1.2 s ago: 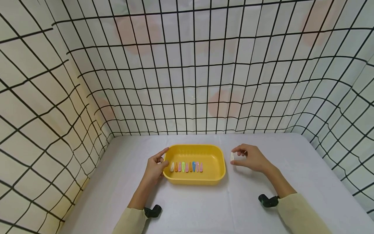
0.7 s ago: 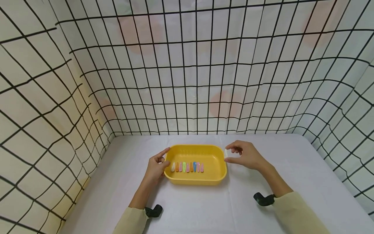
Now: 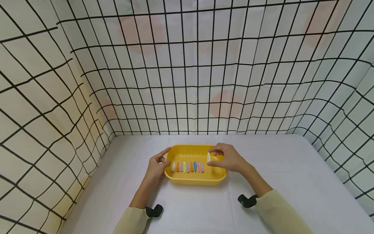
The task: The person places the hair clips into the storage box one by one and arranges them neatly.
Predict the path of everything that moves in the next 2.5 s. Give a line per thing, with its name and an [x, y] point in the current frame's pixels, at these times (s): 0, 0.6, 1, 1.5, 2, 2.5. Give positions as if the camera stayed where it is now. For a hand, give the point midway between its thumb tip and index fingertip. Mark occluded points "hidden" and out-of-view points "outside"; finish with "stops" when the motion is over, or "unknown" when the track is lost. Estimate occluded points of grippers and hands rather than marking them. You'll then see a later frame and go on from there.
white hair clip: [209, 157] [205, 160] [205, 165] [206, 167] stops
right hand: [211, 159] [207, 162] [208, 165] [207, 168] [208, 169] [207, 162]

